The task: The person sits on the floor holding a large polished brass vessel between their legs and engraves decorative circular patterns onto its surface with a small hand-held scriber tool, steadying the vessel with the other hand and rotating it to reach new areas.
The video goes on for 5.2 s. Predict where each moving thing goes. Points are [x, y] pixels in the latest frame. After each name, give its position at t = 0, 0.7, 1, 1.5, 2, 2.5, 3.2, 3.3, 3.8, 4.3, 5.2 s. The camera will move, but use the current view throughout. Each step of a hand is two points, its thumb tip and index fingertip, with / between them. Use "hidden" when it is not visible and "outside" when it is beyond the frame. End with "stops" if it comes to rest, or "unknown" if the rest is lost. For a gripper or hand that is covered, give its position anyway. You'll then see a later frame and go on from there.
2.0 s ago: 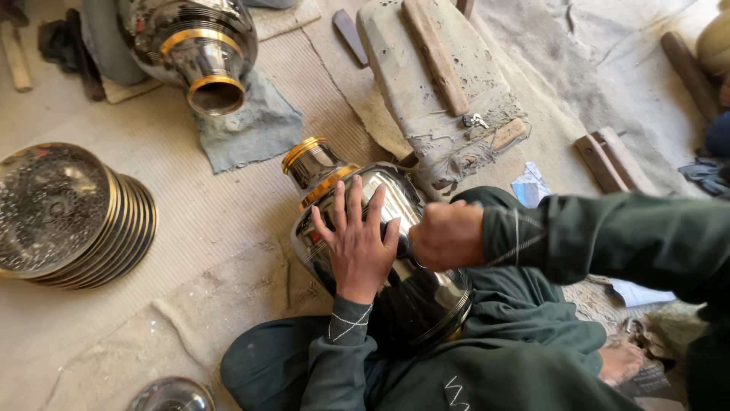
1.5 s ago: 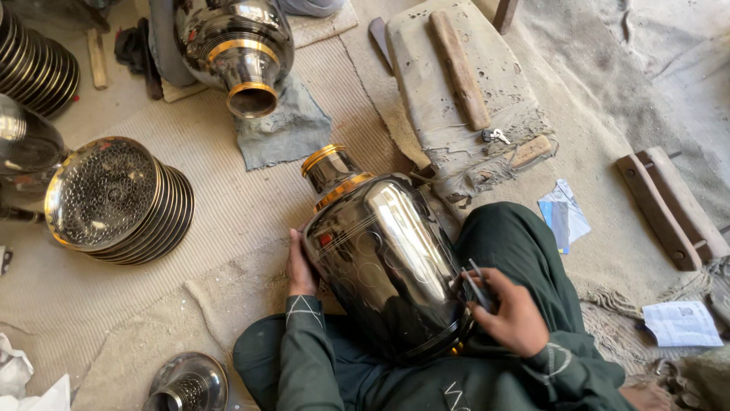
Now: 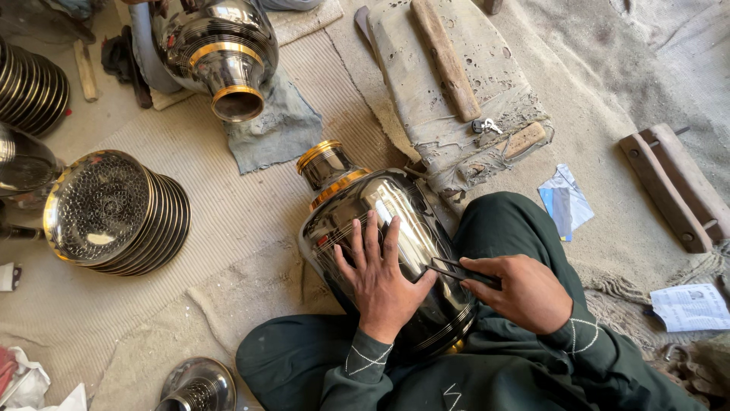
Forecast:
metal divider scriber tool: [463, 273] [440, 256] [442, 255] [445, 252] [435, 268] [446, 274] [478, 277] [486, 289] [480, 275] [486, 261] [489, 262]
left hand: [434, 272]/[394, 218] [411, 254]/[386, 216] [388, 225]/[371, 196] [391, 227]/[376, 194] [390, 225]/[378, 193] [391, 226]/[380, 195] [300, 226]/[301, 210] [288, 227]/[302, 214] [294, 218]/[310, 206] [364, 257]/[364, 243] [361, 246]/[346, 229]
right hand: [461, 287]/[458, 261] [462, 260]/[432, 255] [444, 259]/[447, 253] [462, 263]/[447, 244] [439, 269]/[448, 273] [459, 291]/[447, 270] [462, 299]/[463, 254] [469, 309]/[474, 265] [482, 296]/[470, 264] [483, 284]/[482, 255] [487, 285]/[489, 252]

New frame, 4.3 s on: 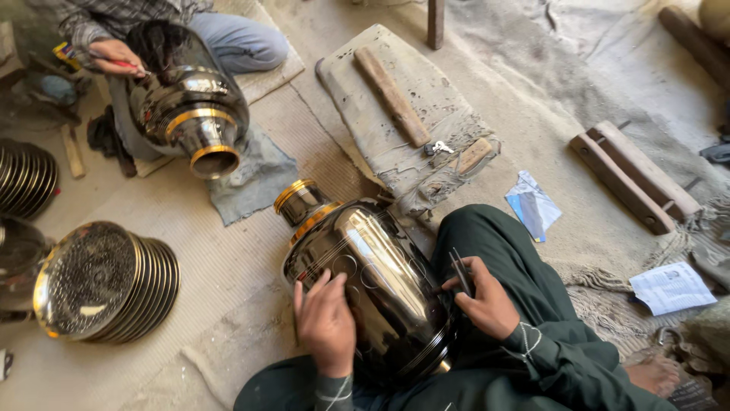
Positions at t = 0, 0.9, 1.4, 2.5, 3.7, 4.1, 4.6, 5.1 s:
metal divider scriber tool: [462, 274] [464, 275] [448, 286] [433, 299] [434, 298] [434, 300] [434, 299] [445, 283]
left hand: [341, 288]/[339, 274] [339, 278]/[323, 264] [383, 273]/[361, 251] [384, 272]/[364, 251] [383, 271]/[363, 250] [383, 272]/[363, 251] [383, 272]/[363, 250] [387, 276]/[366, 251]
right hand: [463, 297]/[457, 269] [465, 297]/[463, 265] [439, 294]/[432, 268] [423, 310]/[424, 289] [424, 311]/[424, 287] [423, 312]/[424, 289] [429, 314]/[429, 288] [444, 308]/[442, 273]

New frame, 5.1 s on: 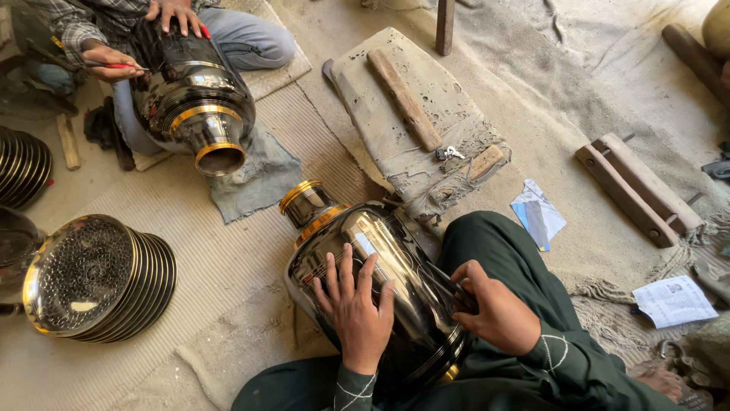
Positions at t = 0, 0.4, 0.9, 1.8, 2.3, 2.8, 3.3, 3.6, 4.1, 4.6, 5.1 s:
metal divider scriber tool: [452, 288] [448, 295] [444, 292] [411, 283] [410, 284] [417, 281] [427, 274] [432, 289] [424, 284] [456, 297] [461, 289]
left hand: [393, 280]/[373, 253] [418, 301]/[371, 249] [419, 299]/[370, 247] [420, 290]/[368, 240] [423, 290]/[370, 243] [382, 281]/[384, 257] [386, 279]/[387, 254] [389, 275]/[390, 254] [389, 277]/[389, 252] [295, 274]/[290, 257] [281, 258]/[293, 248]
right hand: [451, 313]/[450, 278] [452, 307]/[441, 281] [447, 305]/[439, 279] [438, 284]/[419, 286] [443, 283]/[416, 284] [440, 276]/[416, 270] [438, 282]/[421, 269] [444, 297]/[441, 289] [445, 292]/[416, 283] [440, 312]/[429, 266] [463, 311]/[447, 275]

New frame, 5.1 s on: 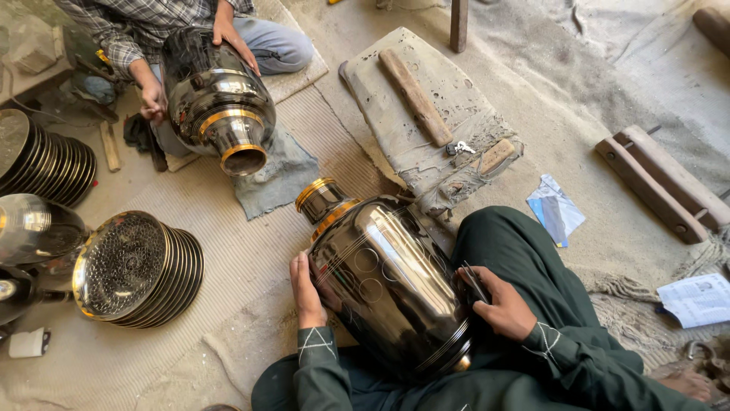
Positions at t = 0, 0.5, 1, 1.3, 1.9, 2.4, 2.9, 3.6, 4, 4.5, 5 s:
metal divider scriber tool: [474, 284] [471, 282] [463, 278] [457, 284] [445, 275] [426, 273] [433, 272] [426, 273] [422, 273] [436, 283] [428, 289]
left hand: [298, 252]/[311, 243] [332, 260]/[306, 245] [427, 290]/[387, 246] [432, 290]/[382, 241] [435, 282]/[379, 241] [430, 281]/[379, 240] [434, 278]/[382, 237] [434, 276]/[390, 239] [433, 280]/[391, 238] [449, 297]/[400, 238] [433, 288]/[403, 237]
right hand: [476, 306]/[460, 271] [475, 301]/[467, 269] [468, 302]/[466, 266] [463, 298]/[452, 270] [455, 287]/[439, 265] [451, 269]/[422, 269] [451, 277]/[438, 272] [437, 273]/[436, 263] [441, 278]/[431, 273] [442, 285]/[442, 276] [436, 302]/[446, 299]

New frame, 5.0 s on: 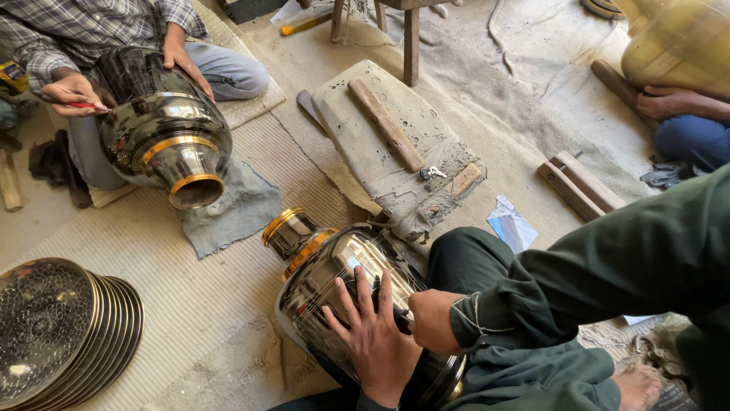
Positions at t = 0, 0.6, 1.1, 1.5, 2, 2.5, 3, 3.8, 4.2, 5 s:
metal divider scriber tool: [408, 319] [413, 307] [419, 309] [430, 299] [441, 283] [444, 310] [444, 308] [417, 291] [424, 312] [411, 307]
left hand: [415, 317]/[383, 266] [438, 324]/[381, 269] [381, 313]/[329, 279] [254, 299]/[277, 284] [284, 293]/[267, 282] [419, 318]/[368, 266] [419, 315]/[367, 267] [433, 334]/[373, 268] [434, 333]/[375, 268] [420, 336]/[365, 276]
right hand: [418, 331]/[426, 326] [434, 302]/[416, 303] [437, 322]/[430, 300] [427, 319]/[437, 288] [436, 298]/[440, 278] [449, 324]/[438, 299] [447, 320]/[439, 297] [431, 301]/[417, 290] [431, 319]/[427, 313] [436, 301]/[426, 287]

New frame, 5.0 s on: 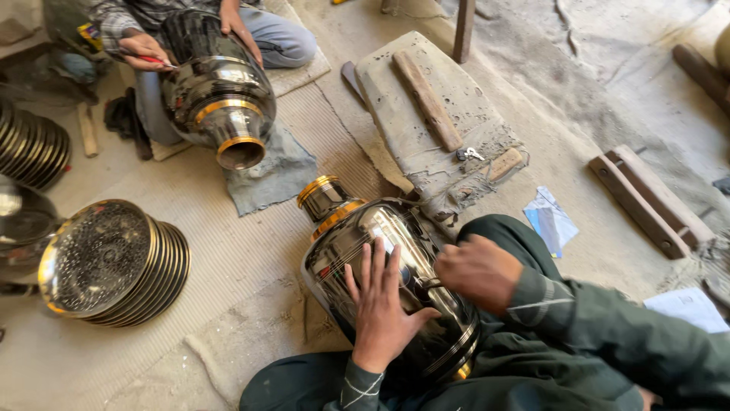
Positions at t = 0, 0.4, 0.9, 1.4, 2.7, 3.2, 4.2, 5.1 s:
metal divider scriber tool: [433, 283] [465, 307] [467, 281] [461, 288] [452, 282] [438, 293] [465, 291] [478, 288]
left hand: [439, 311]/[391, 247] [289, 244]/[310, 236] [389, 260]/[342, 231] [438, 293]/[395, 237] [456, 305]/[409, 237] [452, 304]/[411, 237] [289, 246]/[316, 238] [440, 297]/[394, 245]
right hand: [459, 281]/[450, 266] [467, 323]/[463, 293] [469, 295]/[459, 273] [463, 302]/[456, 278] [471, 293]/[466, 280] [453, 311]/[452, 301] [451, 305]/[457, 279] [477, 309]/[471, 279]

